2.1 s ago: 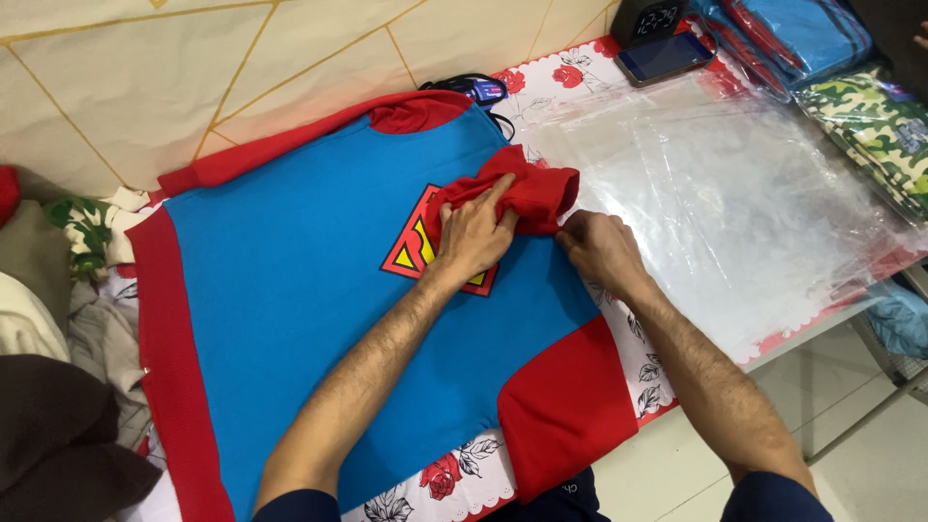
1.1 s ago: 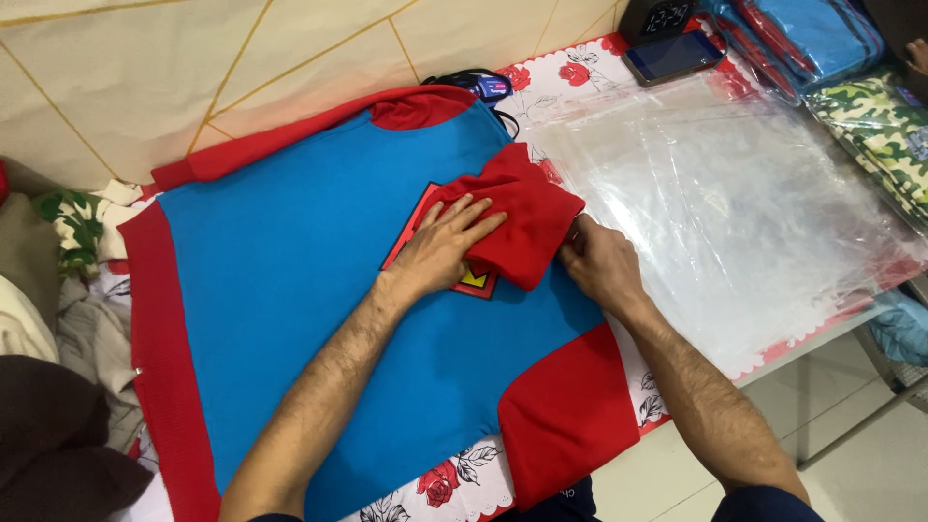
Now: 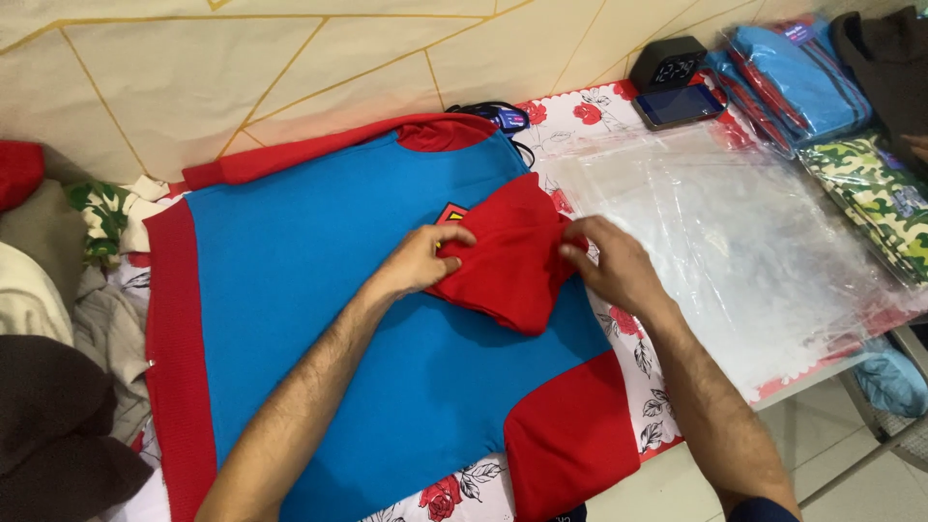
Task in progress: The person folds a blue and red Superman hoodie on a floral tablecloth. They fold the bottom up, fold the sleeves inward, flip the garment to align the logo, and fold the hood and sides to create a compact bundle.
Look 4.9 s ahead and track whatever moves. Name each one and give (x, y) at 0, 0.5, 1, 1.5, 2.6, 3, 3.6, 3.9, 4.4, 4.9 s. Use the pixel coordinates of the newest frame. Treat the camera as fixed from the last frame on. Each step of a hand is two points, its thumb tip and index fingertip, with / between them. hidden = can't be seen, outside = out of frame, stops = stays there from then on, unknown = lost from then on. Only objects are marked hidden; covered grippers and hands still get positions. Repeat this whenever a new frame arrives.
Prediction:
left hand: (461, 259)/(479, 237) (454, 254)/(466, 237) (437, 238)/(445, 231) (523, 198)/(541, 187) (443, 249)/(421, 237) (439, 230)/(428, 218) (438, 225)/(433, 220) (435, 233)/(427, 229) (434, 245)/(415, 242) (419, 241)/(409, 237)
right hand: (563, 251)/(561, 239) (523, 175)/(515, 171) (528, 185)/(533, 159) (575, 232)/(570, 223) (498, 342)/(517, 299) (518, 306)/(492, 290) (529, 299)/(506, 292) (492, 317)/(493, 300) (488, 344)/(486, 316) (459, 248)/(473, 204)

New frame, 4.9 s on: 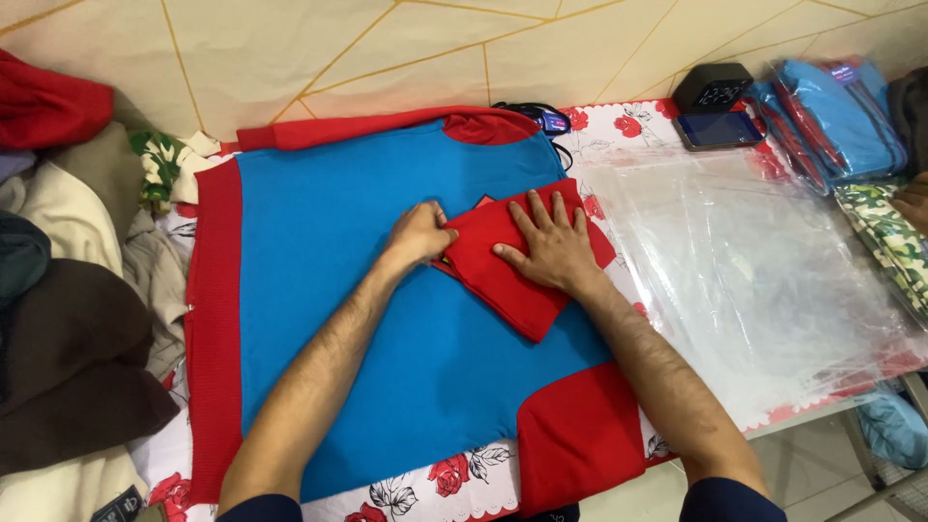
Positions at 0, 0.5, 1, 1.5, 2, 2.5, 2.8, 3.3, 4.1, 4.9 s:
blue and red Superman hoodie: (410, 300) (410, 295) (410, 295) (408, 293) (411, 285) (416, 275) (417, 281) (415, 282) (406, 278) (406, 276)
left hand: (452, 235)/(443, 230) (538, 268)/(518, 221) (550, 234)/(538, 210) (586, 221)/(586, 197) (566, 249)/(549, 206) (507, 232)/(488, 194) (469, 210)/(459, 206) (462, 204)/(456, 180) (533, 255)/(530, 223) (528, 252)/(522, 218)
right hand: (493, 246)/(510, 205) (530, 213)/(544, 190) (622, 237)/(629, 221) (613, 255)/(608, 268) (550, 203)/(556, 180) (537, 207)/(545, 188) (525, 222)/(533, 195) (545, 202)/(548, 183) (602, 270)/(604, 258) (616, 283)/(616, 290)

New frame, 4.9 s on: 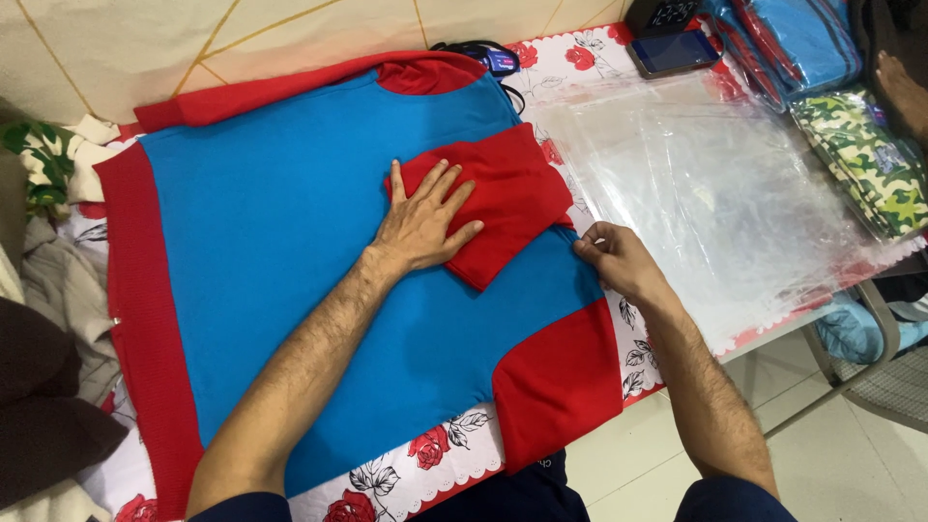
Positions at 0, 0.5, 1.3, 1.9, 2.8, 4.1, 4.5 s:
blue and red Superman hoodie: (352, 267) (357, 270) (359, 272) (361, 274) (365, 266) (377, 274) (370, 265)
left hand: (482, 224)/(472, 186) (485, 237)/(475, 190) (444, 178)/(416, 147) (486, 208)/(461, 160) (486, 238)/(457, 176) (444, 240)/(413, 191) (430, 281)/(409, 236)
right hand: (579, 245)/(580, 252) (580, 254)/(593, 249) (517, 132)/(519, 128) (475, 182)/(490, 151) (473, 170)/(484, 139) (450, 225)/(442, 189) (438, 275)/(431, 232)

